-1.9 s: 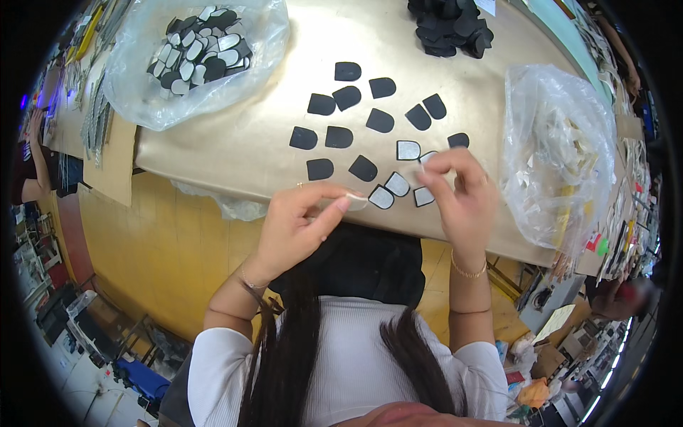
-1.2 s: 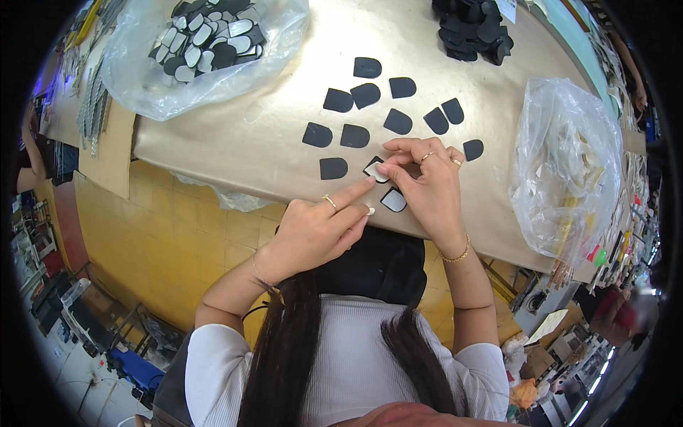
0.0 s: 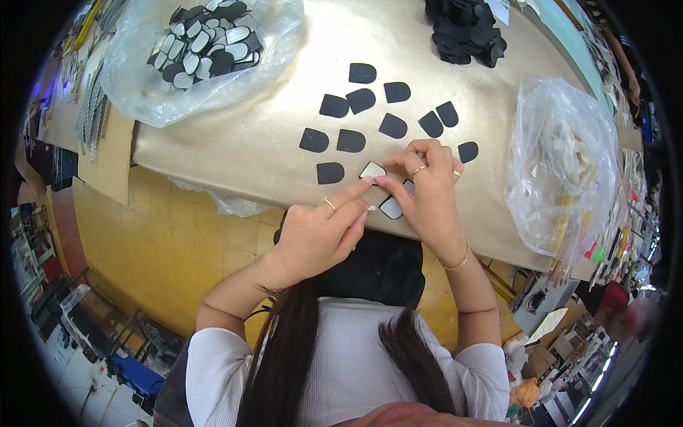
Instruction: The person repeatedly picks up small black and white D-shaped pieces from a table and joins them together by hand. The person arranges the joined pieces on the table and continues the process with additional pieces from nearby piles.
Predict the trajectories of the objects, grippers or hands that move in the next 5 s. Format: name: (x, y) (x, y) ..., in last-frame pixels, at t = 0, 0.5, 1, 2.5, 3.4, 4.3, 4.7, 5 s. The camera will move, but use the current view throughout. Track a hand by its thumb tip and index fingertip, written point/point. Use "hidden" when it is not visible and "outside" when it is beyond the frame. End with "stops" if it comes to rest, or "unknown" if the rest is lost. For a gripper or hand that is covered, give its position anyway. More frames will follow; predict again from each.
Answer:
white D-shaped piece: hidden hidden hidden (376, 165) (393, 134) (391, 128) stops
left hand: (356, 215)/(359, 209) (359, 224)/(357, 218) (360, 222)/(358, 216) (363, 224)/(362, 219) (386, 193)/(381, 188) (386, 164)/(384, 155) (363, 199)/(365, 192) (365, 215)/(361, 211)
right hand: (378, 183)/(387, 164) (373, 181)/(384, 166) (377, 183)/(390, 172) (381, 173)/(388, 170) (396, 127)/(405, 133) (388, 114)/(412, 97) (386, 162)/(393, 150) (383, 162)/(390, 153)

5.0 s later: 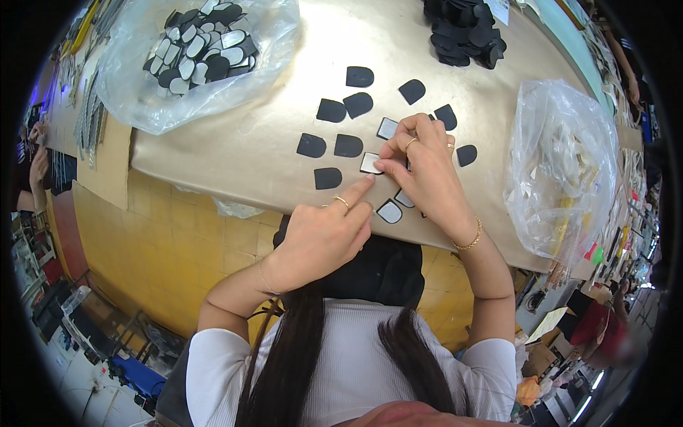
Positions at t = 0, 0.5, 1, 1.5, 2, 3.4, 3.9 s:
white D-shaped piece: (371, 163) (373, 183) (347, 148) (347, 146) (347, 145) (343, 148) hidden
white D-shaped piece: hidden hidden hidden hidden hidden (354, 145) (316, 146)
left hand: (363, 219)/(359, 215) (364, 221)/(361, 215) (345, 212)/(341, 207) (342, 204)/(337, 202) (343, 199)/(337, 198) (350, 205)/(344, 200) (316, 212)/(308, 208)
right hand: (381, 165)/(388, 156) (384, 180)/(391, 174) (357, 145)/(366, 143) (355, 141)/(364, 140) (353, 141)/(366, 127) (362, 151)/(367, 147) (326, 146)/(335, 143)

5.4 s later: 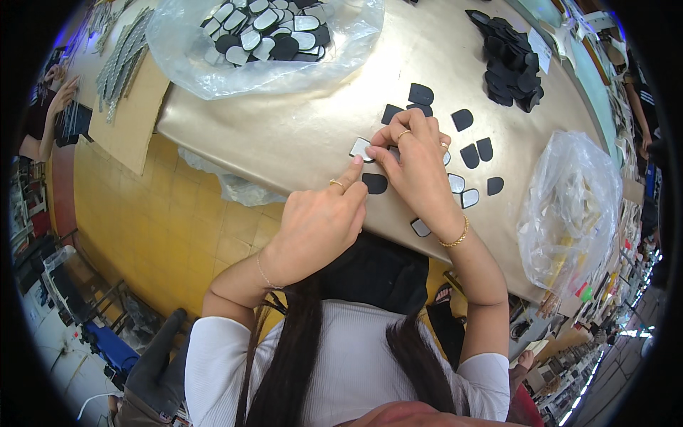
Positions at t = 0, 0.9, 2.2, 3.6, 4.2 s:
stack of white D-shaped pieces: hidden (360, 230) hidden (441, 207) (451, 206)
left hand: (358, 201)/(351, 199) (347, 233)/(344, 229) (359, 234)/(349, 232) (419, 220)/(442, 197) (425, 217)/(456, 198)
right hand: (371, 154)/(378, 146) (384, 185)/(394, 182) (360, 178)/(384, 150) (438, 222)/(455, 213) (437, 224)/(453, 220)

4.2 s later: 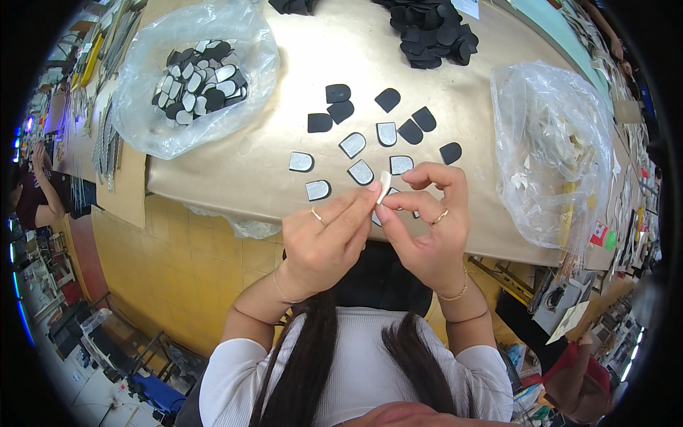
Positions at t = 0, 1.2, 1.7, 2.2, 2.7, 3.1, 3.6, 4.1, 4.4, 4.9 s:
stack of white D-shaped pieces: (383, 188) (366, 243) hidden hidden hidden hidden hidden hidden hidden hidden
white D-shaped piece: hidden (423, 218) (456, 151) (457, 151) (458, 149) (461, 146) (458, 147) (452, 146) stops
white D-shaped piece: hidden hidden hidden hidden hidden hidden (467, 145) (462, 147) (459, 116) (430, 109)
left hand: (364, 206)/(379, 178) (390, 203)/(388, 224) (429, 210)/(432, 181) (433, 203)/(436, 170) (431, 196)/(437, 166) (431, 194)/(437, 165) (432, 197)/(438, 168) (434, 199)/(440, 171) (433, 198)/(437, 167) (415, 172)/(412, 140)
right hand: (379, 210)/(387, 201) (424, 228)/(421, 215) (455, 149)/(455, 151) (452, 150)/(452, 152) (454, 147)/(460, 145) (451, 159)/(454, 144) (457, 164)/(459, 155) (455, 163)/(456, 159) (456, 133)/(454, 130) (428, 121)/(431, 124)

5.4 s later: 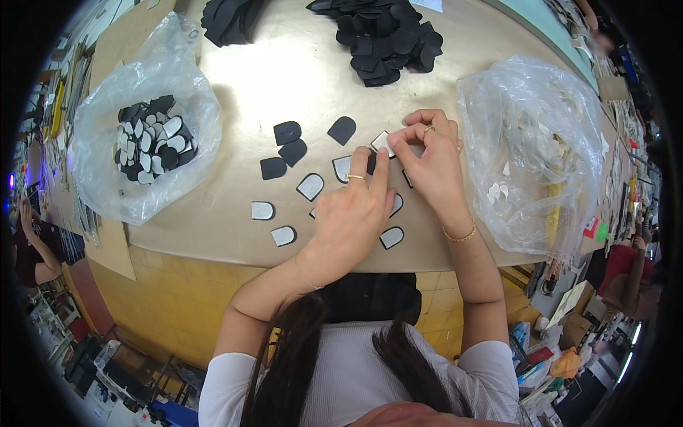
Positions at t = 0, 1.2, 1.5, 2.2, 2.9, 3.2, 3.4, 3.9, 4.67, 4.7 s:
white D-shaped piece: hidden hidden (394, 148) (373, 160) (373, 160) (373, 159) (371, 158) (376, 163) stops
white D-shaped piece: hidden hidden hidden hidden hidden hidden hidden (383, 146) (353, 134) (353, 134)
left hand: (389, 193)/(381, 154) (389, 193)/(388, 160) (386, 196)/(388, 161) (377, 220)/(376, 186) (380, 207)/(372, 175) (379, 206)/(374, 174) (379, 207)/(373, 174) (380, 208)/(374, 178) (355, 185)/(342, 154) (355, 186)/(341, 155)
right hand: (391, 141)/(397, 142) (391, 153)/(398, 147) (401, 152)/(407, 150) (380, 159)/(388, 159) (378, 157)/(392, 148) (374, 153)/(384, 142) (374, 162)/(381, 154) (387, 144)/(394, 142) (355, 122)/(349, 118) (354, 122)/(348, 117)

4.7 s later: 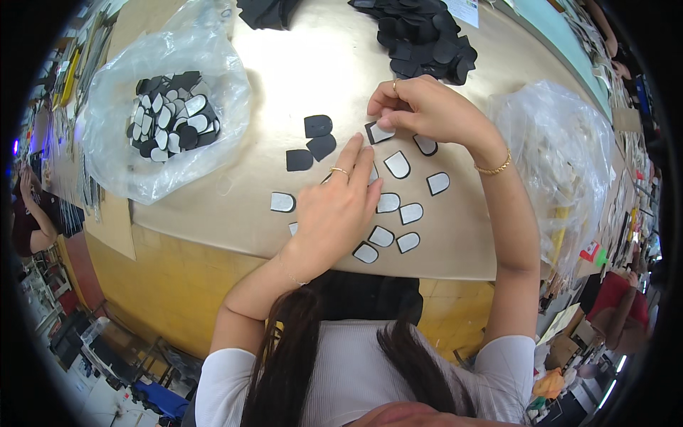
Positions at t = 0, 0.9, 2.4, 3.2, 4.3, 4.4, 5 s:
left hand: (376, 183)/(367, 151) (389, 188)/(381, 155) (386, 198)/(390, 178) (319, 208)/(304, 177) (326, 200)/(308, 167) (323, 198)/(308, 166) (247, 153)/(296, 139)
right hand: (384, 119)/(378, 114) (381, 116)/(375, 111) (403, 177)/(411, 171) (304, 147)/(312, 143) (306, 143)/(311, 128) (307, 136)/(313, 118) (308, 205)/(290, 186)

